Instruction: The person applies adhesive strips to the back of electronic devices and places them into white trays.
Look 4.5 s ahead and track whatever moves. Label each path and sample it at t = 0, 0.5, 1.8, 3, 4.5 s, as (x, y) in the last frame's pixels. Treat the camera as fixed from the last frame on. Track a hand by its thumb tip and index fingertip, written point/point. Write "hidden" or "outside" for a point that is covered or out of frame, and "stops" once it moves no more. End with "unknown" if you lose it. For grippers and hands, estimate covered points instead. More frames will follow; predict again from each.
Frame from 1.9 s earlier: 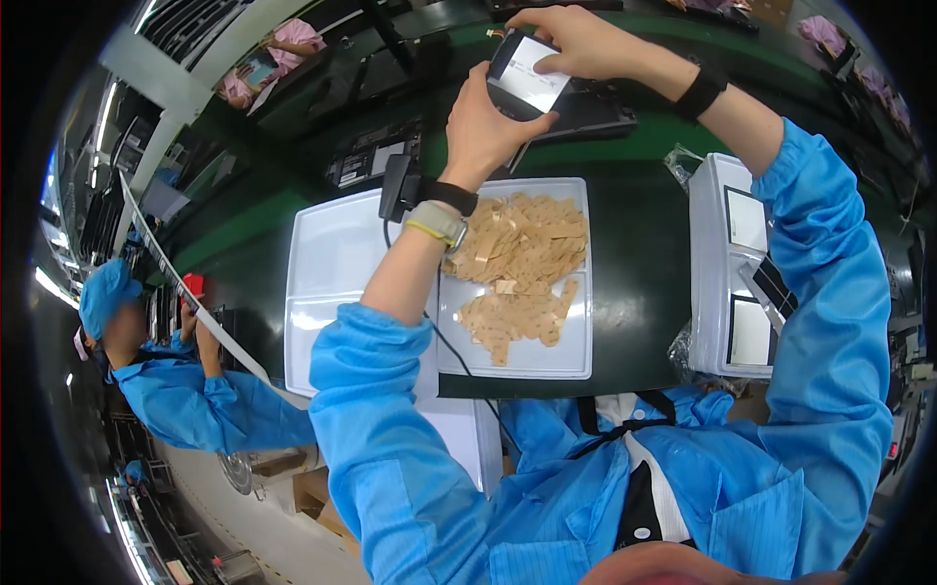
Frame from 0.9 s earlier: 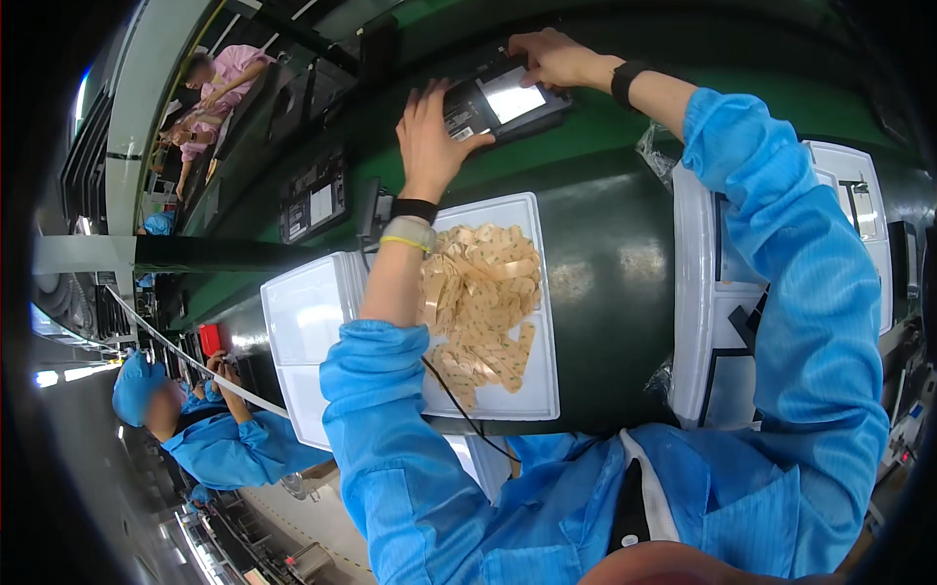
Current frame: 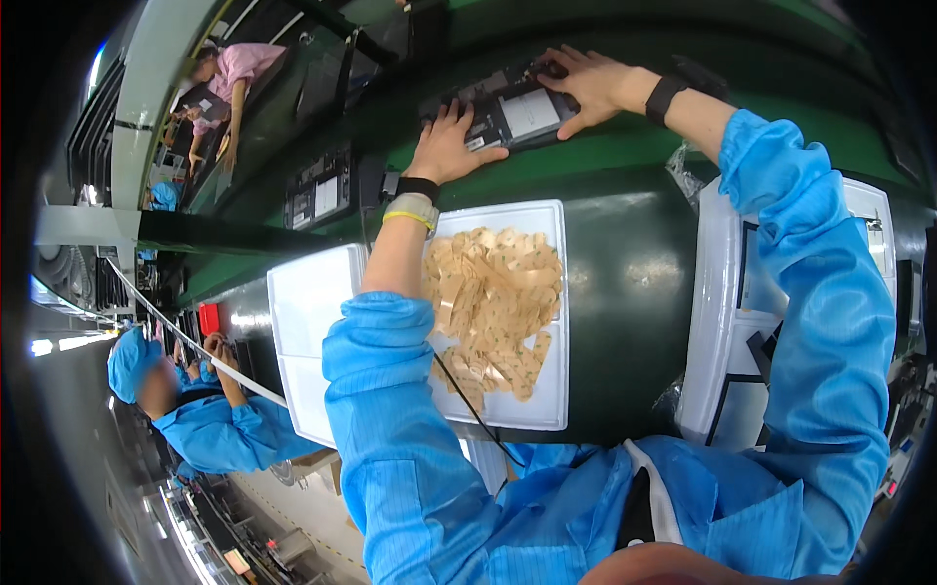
flat black and silver battery: (512, 117) (510, 114) (358, 191) stops
black device housing: (501, 111) (495, 113) (354, 186) stops
empty white plastic tray: (315, 344) (315, 344) (324, 496) (405, 479) (404, 459)
left hand: (506, 152)/(464, 100) (510, 136)/(465, 105) (368, 541)/(366, 528) (424, 489)/(392, 493) (448, 441)/(421, 447)
right hand: (569, 130)/(546, 72) (560, 124)/(542, 88) (512, 219)/(472, 201) (517, 228)/(481, 214) (524, 241)/(488, 229)

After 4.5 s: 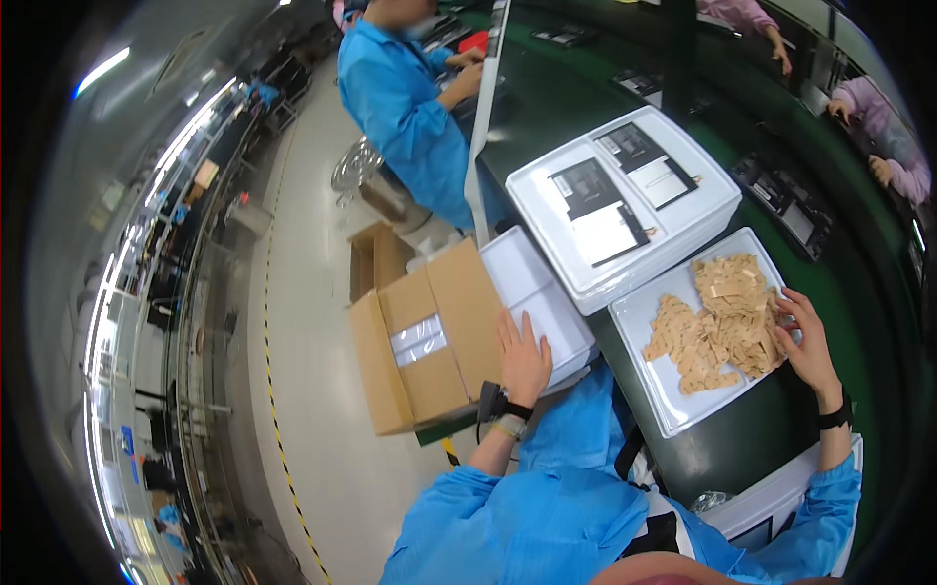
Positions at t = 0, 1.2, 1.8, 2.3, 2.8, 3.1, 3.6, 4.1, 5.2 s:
empty white plastic tray: (534, 304) (575, 359) stops
flat black and silver battery: (597, 212) (597, 212) (603, 205) (756, 267) (779, 295) (784, 284) (786, 287) (787, 276) (751, 204)
left hand: (543, 336)/(523, 312) (581, 209)/(581, 172) (603, 231)/(611, 181) (776, 247)/(784, 217) (793, 269)/(793, 245) (796, 259)/(790, 243) (803, 297)/(795, 251) (807, 273)/(785, 238) (756, 169)/(770, 195)
right hand: (782, 329)/(780, 299) (769, 339)/(770, 311) (769, 339)/(769, 311) (792, 304)/(785, 290) (825, 299)/(822, 285) (818, 299)/(814, 288) (814, 296)/(810, 285) (801, 302)/(798, 294) (787, 334)/(787, 328)

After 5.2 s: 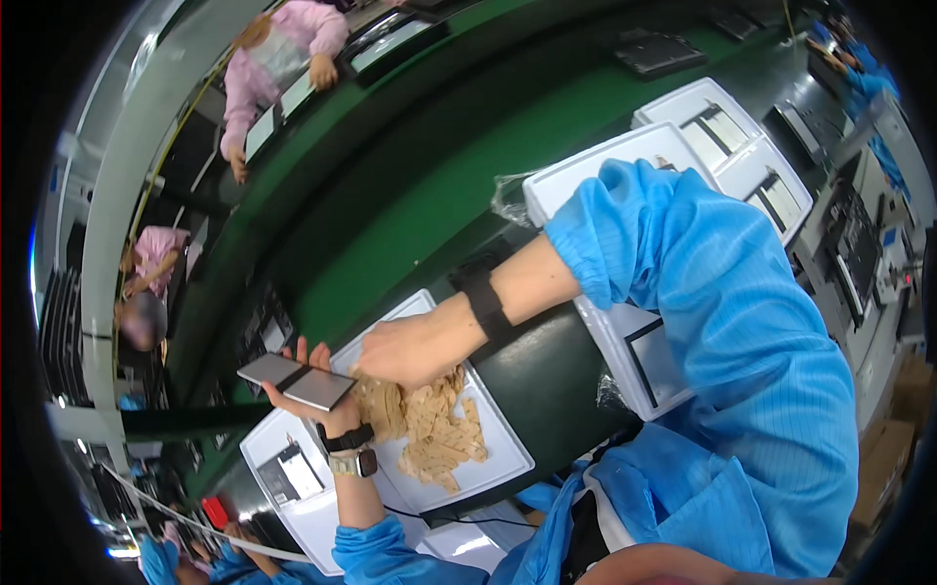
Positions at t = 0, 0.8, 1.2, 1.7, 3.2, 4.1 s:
flat black and silver battery: (297, 380) (315, 376) (320, 383) (387, 225) (451, 164) (446, 180)
black device housing: (659, 54) (635, 55) (640, 63) (488, 136) (456, 158) (437, 174)
left hand: (263, 377)/(288, 343) (282, 364)/(309, 336) (287, 358)/(314, 321) (406, 204)/(365, 182) (444, 179)/(411, 144) (442, 211)/(401, 172)
right hand: (403, 361)/(399, 355) (651, 52)/(674, 44) (661, 54)/(683, 44) (531, 112)/(550, 88) (480, 126)/(467, 109) (498, 175)/(465, 130)

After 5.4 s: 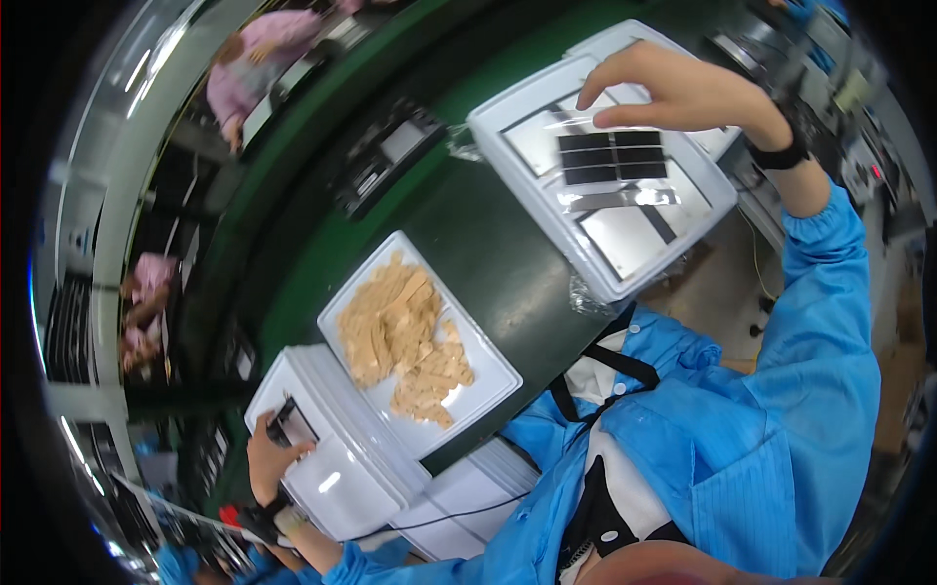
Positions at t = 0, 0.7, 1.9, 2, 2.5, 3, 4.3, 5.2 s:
clear sheet of black adhesive strips: (612, 156) (611, 187) (554, 302) (555, 288) (559, 304) (553, 229) (605, 170) (602, 162)
left hand: (312, 446)/(272, 412) (578, 247)/(495, 119) (525, 334)/(511, 325) (492, 392)/(476, 374) (490, 408)/(444, 400) (497, 254)/(496, 253) (575, 131)/(567, 111) (574, 124)/(563, 112)
right hand: (608, 122)/(590, 96) (660, 157)/(649, 167) (538, 231)/(531, 228) (537, 220)/(529, 218) (543, 230)/(537, 228) (561, 141)/(557, 129) (590, 90)/(597, 95) (608, 87)/(601, 80)

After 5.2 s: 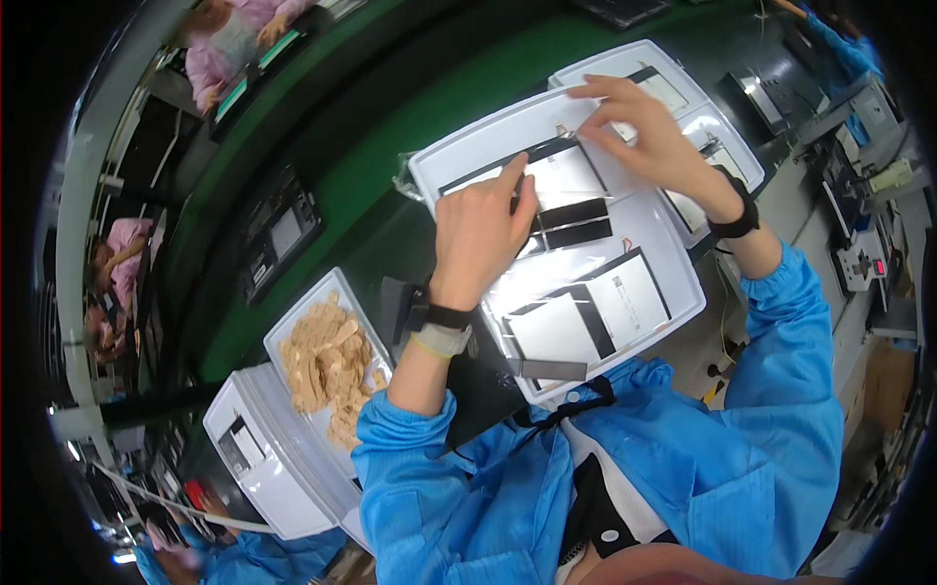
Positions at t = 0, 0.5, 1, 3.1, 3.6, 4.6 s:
clear sheet of black adhesive strips: (556, 228) (486, 260) (524, 299) (620, 382) (548, 396) (576, 406)
white tray holding two batteries: (553, 246) (553, 246) (553, 246) (553, 246) (556, 232) (669, 122)
black adhesive strip: (549, 149) (548, 149) (548, 149) (548, 149) (548, 149) (657, 55)
black adhesive strip: hidden hidden (489, 261) (614, 265) (615, 264) (729, 148)
left hand: (531, 181)/(523, 159) (448, 267)/(416, 232) (475, 286)/(454, 304) (598, 324)/(593, 279) (497, 337)/(466, 289) (543, 339)/(540, 322)
right hand: (583, 139)/(578, 125) (531, 228)/(524, 208) (523, 256)/(515, 228) (633, 255)/(618, 221) (661, 219)/(658, 167) (743, 104)/(730, 77)

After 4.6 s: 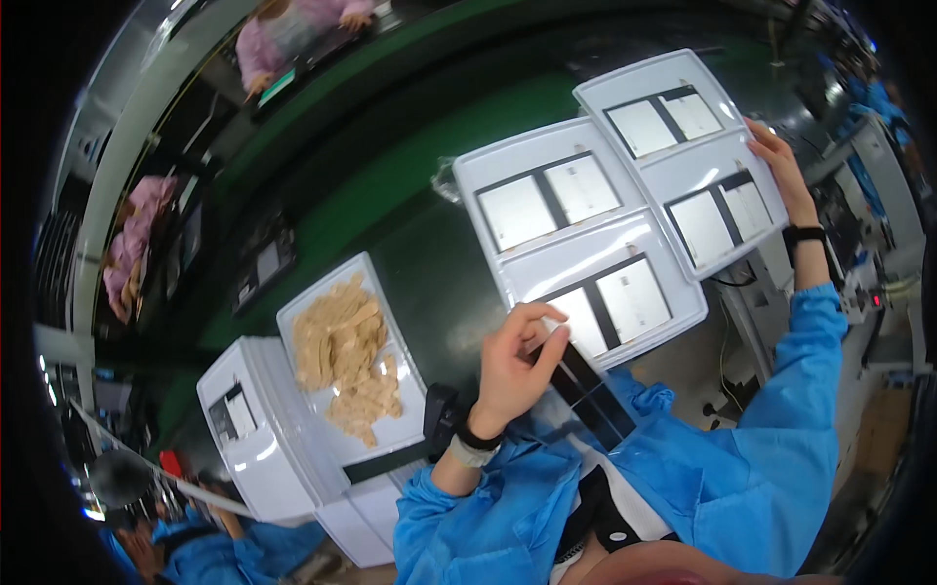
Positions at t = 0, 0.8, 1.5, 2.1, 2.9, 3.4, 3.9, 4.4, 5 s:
clear sheet of black adhesive strips: (586, 395) (434, 313) (454, 306) (495, 279) (578, 225) (582, 231) (583, 229) (582, 225) (550, 238)
black adhesive strip: (676, 94) (665, 112) stops
black adhesive strip: (735, 180) (720, 176) (706, 182) (706, 182) hidden hidden hidden hidden hidden
black adhesive strip: hidden hidden hidden (526, 240) (572, 168) (571, 167) (568, 168) (570, 164) hidden
left hand: (560, 328)/(559, 312) (342, 319)/(347, 311) (414, 313)/(367, 272) (454, 285)/(438, 272) (578, 208)/(550, 186) (582, 216)/(551, 169) (581, 217)/(552, 171) (575, 207)/(550, 178) (531, 229)/(504, 219)
right hand: (749, 141)/(739, 117) (719, 136)/(716, 122) (490, 247)/(457, 199) (547, 226)/(533, 185) (589, 148)/(583, 136) (587, 151)/(585, 138) (580, 156)/(580, 129) (601, 163)/(594, 149) (569, 218)/(554, 187)

